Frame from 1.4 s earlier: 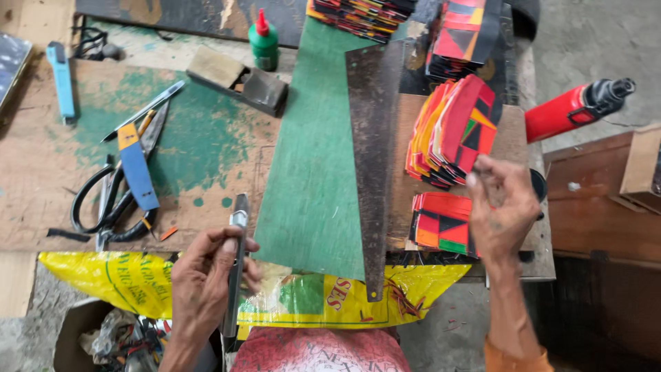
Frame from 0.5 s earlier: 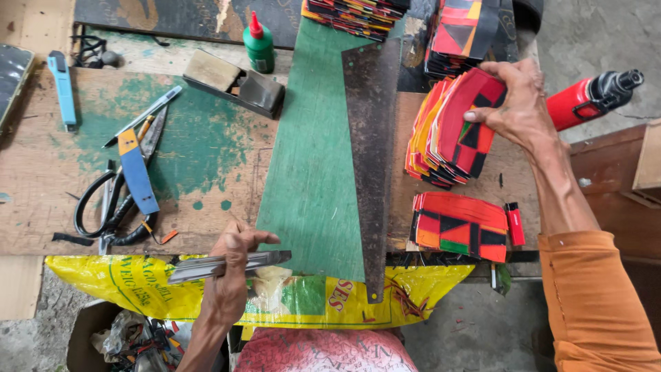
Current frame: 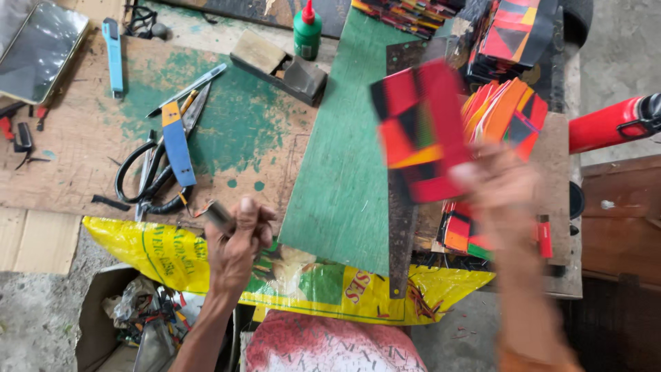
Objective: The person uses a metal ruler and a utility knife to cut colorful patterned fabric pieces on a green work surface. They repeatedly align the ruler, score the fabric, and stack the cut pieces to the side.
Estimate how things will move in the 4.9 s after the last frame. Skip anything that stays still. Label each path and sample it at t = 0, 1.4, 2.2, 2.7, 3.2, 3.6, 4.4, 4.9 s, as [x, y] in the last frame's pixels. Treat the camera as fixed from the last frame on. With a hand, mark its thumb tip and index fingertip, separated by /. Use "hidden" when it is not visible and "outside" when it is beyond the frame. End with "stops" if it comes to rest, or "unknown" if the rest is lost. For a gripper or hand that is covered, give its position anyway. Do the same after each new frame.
silver utility knife: [223, 220] [318, 260] [300, 260] stops
dark metal saw-blade ruler: [403, 205] [384, 142] [371, 144] stops
red and black patchwork fabric piece: [421, 132] [321, 175] stops
left hand: [249, 204]/[271, 222] [333, 263]/[325, 281] [325, 260]/[325, 275] [323, 260]/[322, 279] [323, 261]/[323, 279] stops
right hand: [460, 175]/[477, 156] [345, 289]/[342, 295] unknown

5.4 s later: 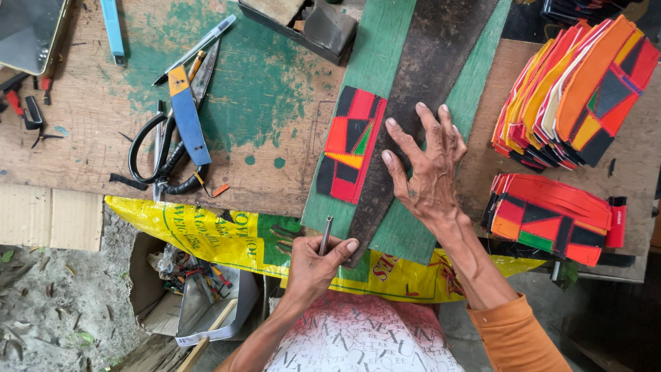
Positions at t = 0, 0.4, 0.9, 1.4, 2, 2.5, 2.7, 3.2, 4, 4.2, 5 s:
silver utility knife: [325, 236] [325, 236] [327, 239] [298, 252] [305, 265] [314, 189] [340, 166] [346, 162] [353, 166] [356, 167] [358, 170]
left hand: [354, 244]/[351, 253] [354, 243]/[352, 254] [348, 246]/[348, 253] [330, 231]/[326, 214] [329, 234]/[324, 225] [346, 158]/[342, 153] [367, 139]/[365, 134] [371, 135]/[368, 128] [379, 137]/[373, 129] [382, 137]/[372, 132] [384, 140]/[373, 137]
right hand: [385, 155]/[388, 126] [371, 192]/[390, 125] [370, 196]/[390, 125] [370, 194]/[386, 131] [370, 196]/[385, 131] [371, 196]/[386, 130] [373, 197]/[387, 130] stops

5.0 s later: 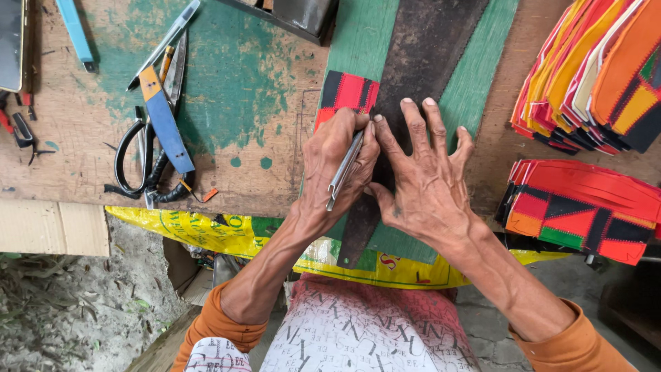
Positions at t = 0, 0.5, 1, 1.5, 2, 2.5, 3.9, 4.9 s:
silver utility knife: [347, 167] [337, 230] [334, 246] [306, 239] [338, 166] [347, 169] [338, 251] [311, 234]
left hand: [376, 129]/[362, 127] [362, 187]/[355, 181] [355, 208]/[349, 198] [342, 191]/[340, 176] [364, 134]/[360, 121] [372, 131]/[363, 125] [358, 208]/[352, 203] [343, 187]/[340, 177]

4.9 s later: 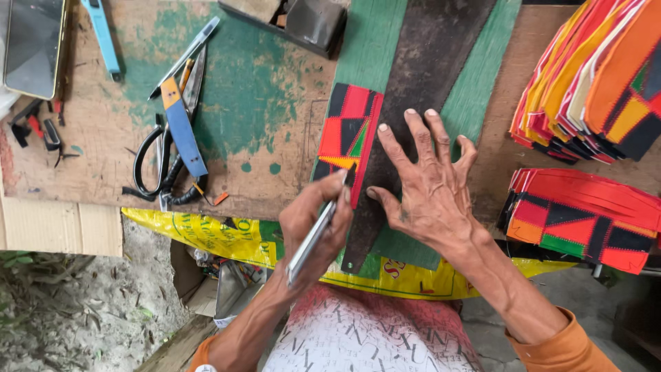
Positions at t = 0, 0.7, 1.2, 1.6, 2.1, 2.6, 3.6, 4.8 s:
silver utility knife: [316, 232] [348, 174] [358, 172] [356, 179] [342, 249] [313, 269] [334, 240] [335, 235]
dark metal saw-blade ruler: [413, 104] [415, 100] [416, 101] [413, 105] [415, 99] [414, 103] [423, 95] [425, 93]
left hand: [347, 188]/[345, 178] [374, 140]/[368, 129] [384, 134]/[373, 136] [382, 137]/[374, 137] [361, 207]/[356, 200] [339, 231]/[331, 223] [361, 245]/[366, 245] [365, 240]/[367, 247]
right hand: [376, 193]/[384, 126] [381, 193]/[385, 124] [382, 190]/[387, 123] [383, 190]/[387, 122] [378, 187]/[387, 123] [376, 190]/[384, 128] [401, 149]/[410, 119] [399, 146]/[405, 111]

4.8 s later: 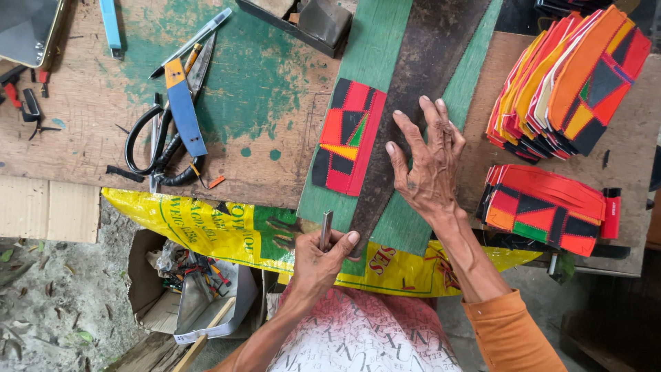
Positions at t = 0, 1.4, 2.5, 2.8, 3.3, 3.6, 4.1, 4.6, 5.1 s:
silver utility knife: [325, 231] [325, 232] [324, 232] [325, 233] [326, 233] [326, 234] [325, 236] [330, 236] [313, 264]
left hand: [355, 235]/[355, 245] [355, 235]/[355, 244] [355, 236]/[356, 245] [354, 237]/[356, 246] [355, 239]/[356, 247] [355, 239]/[356, 247] [356, 242]/[356, 248] [353, 240]/[351, 251] [342, 229]/[338, 212]
right hand: [391, 145]/[397, 114] [390, 145]/[394, 114] [390, 147]/[395, 116] [391, 147]/[396, 116] [392, 148]/[396, 118] [382, 161]/[392, 118] [372, 191]/[393, 120] [373, 185]/[393, 118] [373, 184]/[393, 119]

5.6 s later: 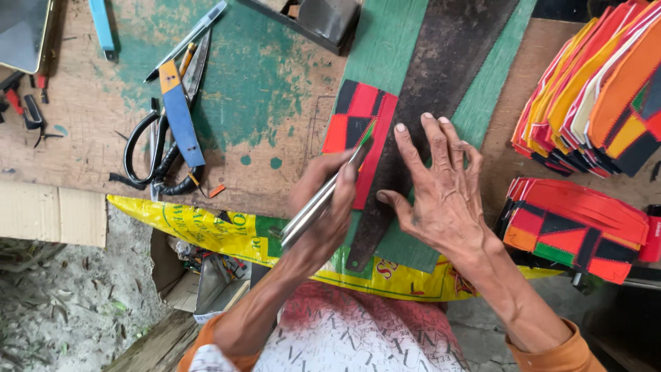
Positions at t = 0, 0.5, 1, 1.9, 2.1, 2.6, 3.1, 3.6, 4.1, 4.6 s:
silver utility knife: [323, 194] [355, 174] [362, 183] [358, 234] [352, 259] [341, 257] [357, 179] [359, 178] [372, 181] [370, 194]
left hand: [348, 174]/[351, 160] [375, 147]/[373, 132] [388, 149]/[383, 136] [378, 199]/[375, 186] [371, 221]/[369, 207] [362, 219]/[362, 203] [379, 150]/[378, 133] [383, 149]/[380, 133] [397, 151]/[387, 142] [394, 162]/[384, 156]

